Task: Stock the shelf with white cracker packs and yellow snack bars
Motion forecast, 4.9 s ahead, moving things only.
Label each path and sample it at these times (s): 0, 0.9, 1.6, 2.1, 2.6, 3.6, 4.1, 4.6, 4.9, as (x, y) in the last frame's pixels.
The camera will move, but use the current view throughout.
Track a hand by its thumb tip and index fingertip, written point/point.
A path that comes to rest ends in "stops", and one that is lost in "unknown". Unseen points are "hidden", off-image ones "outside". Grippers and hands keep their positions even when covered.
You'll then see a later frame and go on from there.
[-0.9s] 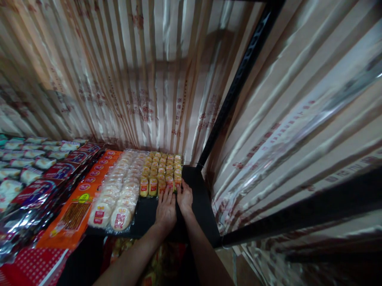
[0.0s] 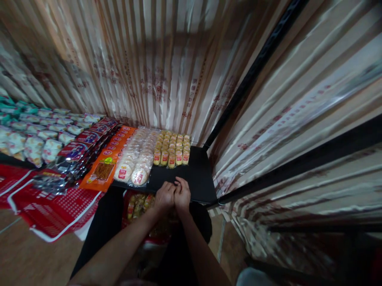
yellow snack bar: hidden hidden (157, 211) (159, 200) (169, 190) (188, 169) (187, 165) stops
left hand: (175, 191)/(176, 191) (149, 230)/(147, 232) (152, 213)/(154, 212) (158, 207)/(161, 202) (171, 193)/(171, 190) (186, 176)/(187, 170) (185, 175)/(186, 165) stops
right hand: (180, 186)/(175, 178) (153, 229)/(150, 231) (162, 207)/(159, 211) (162, 190)/(165, 196) (174, 187)/(174, 187) (189, 173)/(190, 168) (188, 168)/(190, 162) stops

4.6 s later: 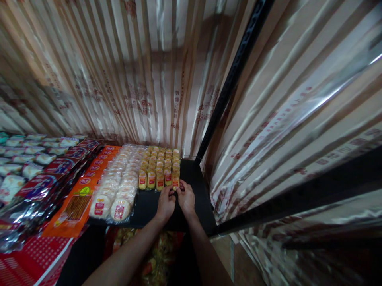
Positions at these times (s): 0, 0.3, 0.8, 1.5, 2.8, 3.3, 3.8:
yellow snack bar: hidden hidden hidden hidden hidden (139, 241) (141, 250)
left hand: (173, 198)/(175, 187) (172, 200)/(176, 188) (172, 202)/(176, 189) (160, 228)/(167, 231) unknown
right hand: (178, 187)/(178, 180) (178, 188)/(178, 181) (179, 190)/(177, 184) (167, 219)/(162, 214) unknown

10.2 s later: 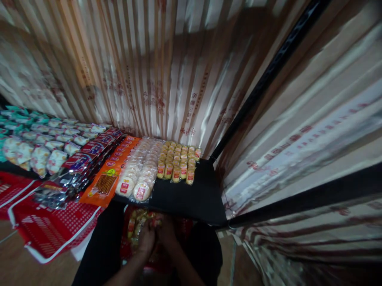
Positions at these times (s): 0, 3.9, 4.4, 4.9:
yellow snack bar: (155, 222) hidden (198, 158) (198, 158)

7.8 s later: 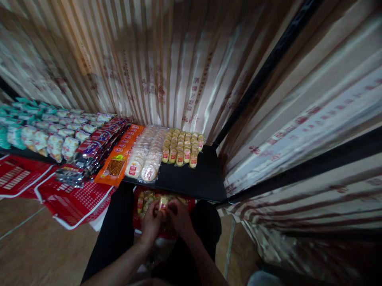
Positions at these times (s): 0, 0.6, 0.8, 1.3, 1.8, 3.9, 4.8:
yellow snack bar: (163, 206) (182, 191) (190, 186) (209, 165) (205, 151) (201, 150) (201, 150)
right hand: (169, 210)/(167, 207) (183, 191)/(182, 179) (192, 186)/(191, 173) (210, 166)/(211, 163) (207, 155)/(205, 151) (197, 193)/(192, 188) unknown

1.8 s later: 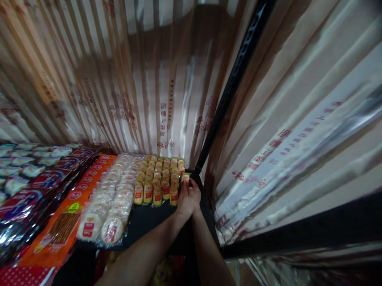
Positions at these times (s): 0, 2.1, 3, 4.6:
left hand: (198, 189)/(197, 180) (176, 277)/(180, 260) unknown
right hand: (187, 185)/(186, 179) (176, 253)/(170, 243) unknown

